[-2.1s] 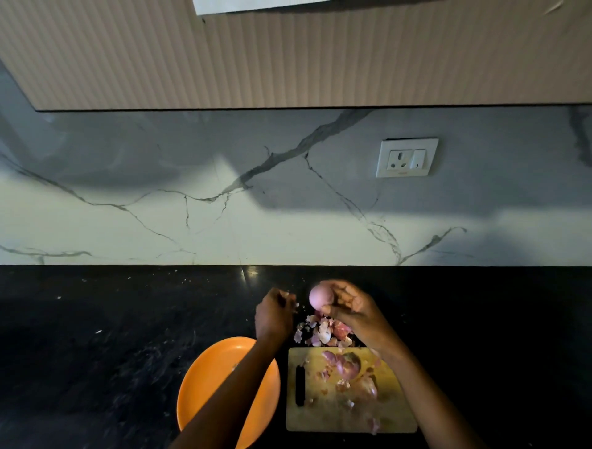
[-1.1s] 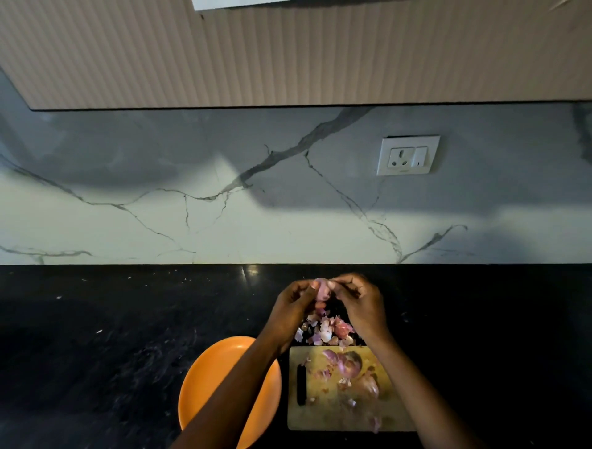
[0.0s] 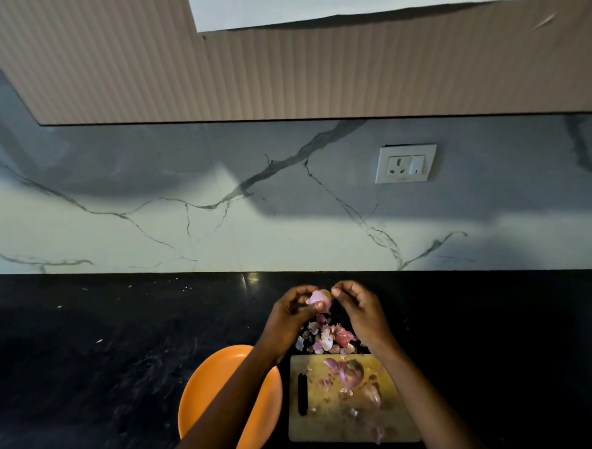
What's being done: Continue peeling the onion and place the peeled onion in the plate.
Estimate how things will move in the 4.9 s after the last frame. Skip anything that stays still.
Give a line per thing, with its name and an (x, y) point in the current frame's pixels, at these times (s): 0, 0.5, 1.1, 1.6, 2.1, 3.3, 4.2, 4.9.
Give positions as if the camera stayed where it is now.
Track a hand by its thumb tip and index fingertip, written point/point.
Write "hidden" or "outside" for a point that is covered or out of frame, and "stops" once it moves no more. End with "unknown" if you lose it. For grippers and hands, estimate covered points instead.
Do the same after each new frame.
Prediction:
small red onion: (321, 301) (320, 297) (311, 293) (320, 296) (323, 299) (319, 307) (325, 298) (327, 294)
left hand: (319, 303)/(317, 290) (316, 297)/(321, 290) (302, 290)/(310, 291) (311, 303)/(311, 297) (314, 304)/(313, 291) (317, 306)/(307, 302) (312, 298)/(313, 298) (287, 308)/(293, 320)
right hand: (333, 291)/(329, 290) (330, 296)/(328, 290) (316, 306)/(319, 285) (316, 315)/(322, 284) (318, 321)/(319, 283) (317, 325)/(316, 294) (321, 312)/(323, 291) (322, 313)/(330, 281)

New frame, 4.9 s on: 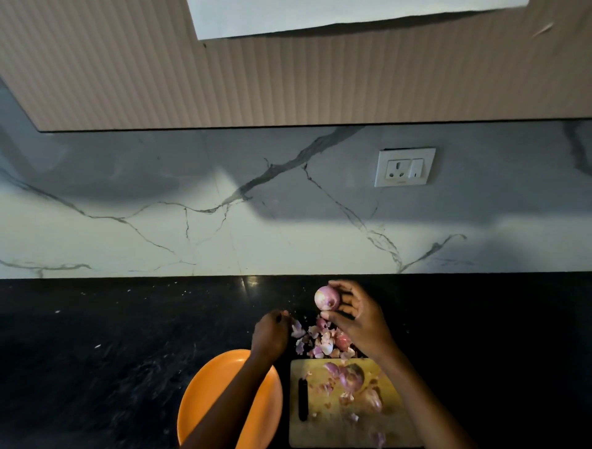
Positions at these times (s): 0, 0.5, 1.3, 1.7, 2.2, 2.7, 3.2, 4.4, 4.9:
left hand: (286, 312)/(293, 324) (319, 300)/(322, 299) (315, 309)/(317, 303) (320, 308)/(317, 304) (313, 309)/(306, 295) (313, 306)/(303, 295) (304, 306)/(292, 299) (311, 298)/(318, 292) (318, 303)/(321, 290)
right hand: (322, 317)/(330, 285) (321, 317)/(325, 290) (322, 320)/(324, 293) (323, 321)/(324, 295) (323, 320)/(326, 295) (320, 321)/(325, 295) (323, 319)/(329, 292) (333, 299)/(328, 282) (334, 298)/(327, 285)

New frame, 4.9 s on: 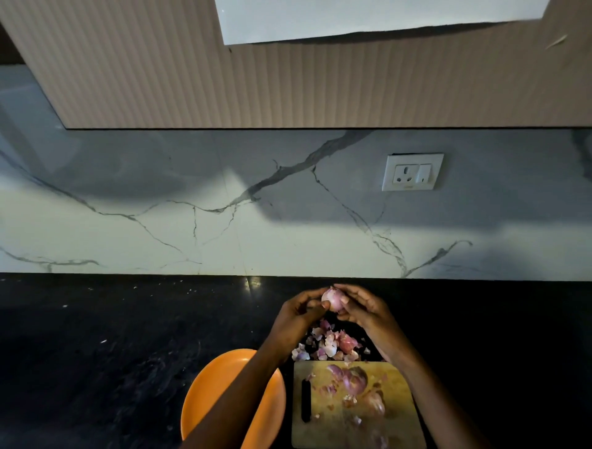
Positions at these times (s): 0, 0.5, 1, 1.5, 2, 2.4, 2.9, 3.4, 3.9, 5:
left hand: (324, 304)/(327, 291) (319, 309)/(324, 294) (324, 308)/(324, 291) (325, 305)/(326, 290) (327, 304)/(328, 289) (319, 307)/(324, 291) (318, 310)/(321, 294) (321, 311)/(320, 297) (317, 305)/(320, 297) (331, 304)/(332, 318)
right hand: (340, 299)/(334, 287) (339, 301)/(333, 287) (337, 304)/(333, 288) (339, 303)/(335, 288) (337, 301)/(335, 289) (337, 301)/(333, 291) (336, 299)/(332, 291) (330, 306)/(329, 295) (332, 308)/(332, 296) (350, 300)/(345, 290)

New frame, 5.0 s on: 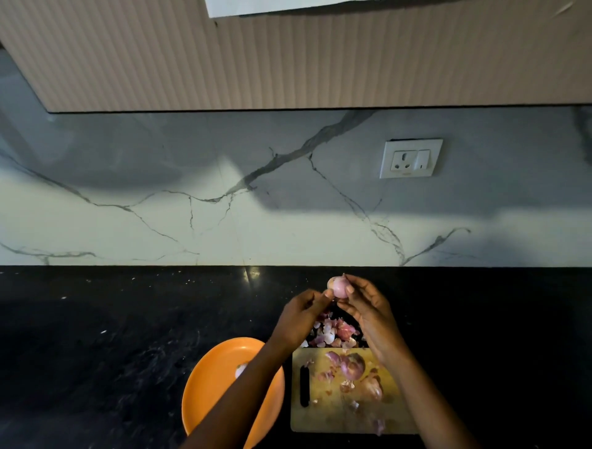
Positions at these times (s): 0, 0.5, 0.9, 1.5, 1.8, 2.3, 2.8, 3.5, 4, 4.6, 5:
small red onion: (339, 287) (344, 284) (339, 289) (334, 297) (334, 297) (331, 302) (330, 302) (331, 299) (330, 298) (332, 291) (339, 288)
left hand: (328, 292)/(329, 306) (305, 312)/(309, 293) (324, 290)/(329, 286) (326, 295)/(324, 294) (323, 300)/(324, 298) (322, 302)/(322, 298) (321, 299)/(320, 299) (321, 296)/(323, 294) (317, 297)/(317, 298) (309, 295)/(311, 292) (307, 304)/(318, 314)
right hand: (347, 288)/(343, 278) (352, 288)/(349, 276) (342, 302)/(343, 282) (335, 316)/(337, 289) (334, 315)/(336, 288) (333, 319)/(333, 294) (332, 320)/(332, 295) (330, 318)/(333, 290) (329, 317)/(332, 291) (330, 310)/(334, 279) (334, 308)/(343, 280)

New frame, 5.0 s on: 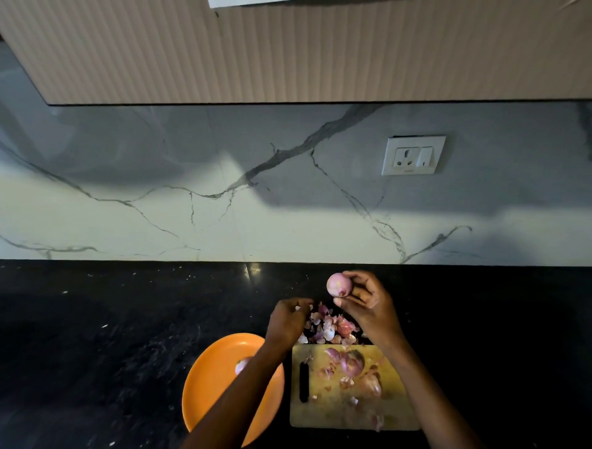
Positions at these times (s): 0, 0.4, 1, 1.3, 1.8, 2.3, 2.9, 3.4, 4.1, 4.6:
left hand: (307, 301)/(318, 310) (320, 287)/(324, 282) (328, 291)/(327, 280) (326, 295)/(327, 282) (324, 292)/(326, 282) (323, 288)/(327, 286) (332, 290)/(331, 274) (326, 298)/(329, 280) (321, 294)/(329, 283) (313, 289)/(318, 295)
right hand: (335, 304)/(344, 277) (335, 302)/(344, 280) (339, 297)/(337, 278) (340, 296)/(338, 278) (340, 295)/(337, 277) (338, 293)/(337, 276) (343, 288)/(339, 277) (340, 292)/(335, 280) (340, 292)/(336, 282) (345, 288)/(339, 278)

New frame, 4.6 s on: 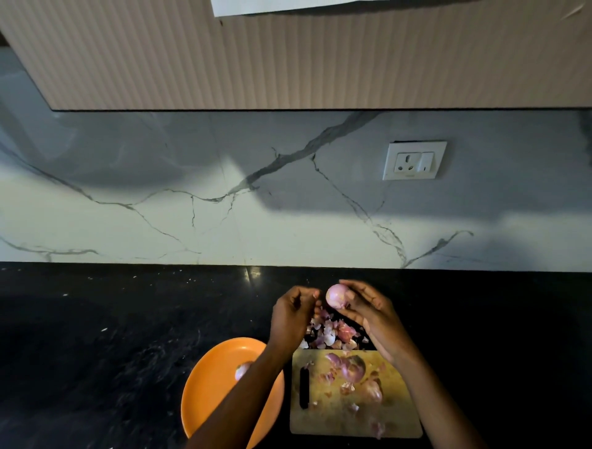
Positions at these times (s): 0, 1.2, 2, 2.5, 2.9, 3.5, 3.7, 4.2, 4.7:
left hand: (314, 294)/(319, 300) (325, 299)/(329, 293) (307, 293)/(316, 280) (335, 303)/(333, 288) (331, 308)/(327, 297) (327, 307)/(324, 303) (329, 306)/(326, 301) (330, 310)/(324, 304) (333, 317)/(322, 306)
right hand: (346, 294)/(340, 283) (345, 295)/(338, 282) (351, 292)/(339, 284) (348, 299)/(340, 282) (344, 300)/(336, 283) (345, 303)/(336, 287) (344, 303)/(336, 286) (343, 304)/(334, 288) (340, 304)/(330, 289)

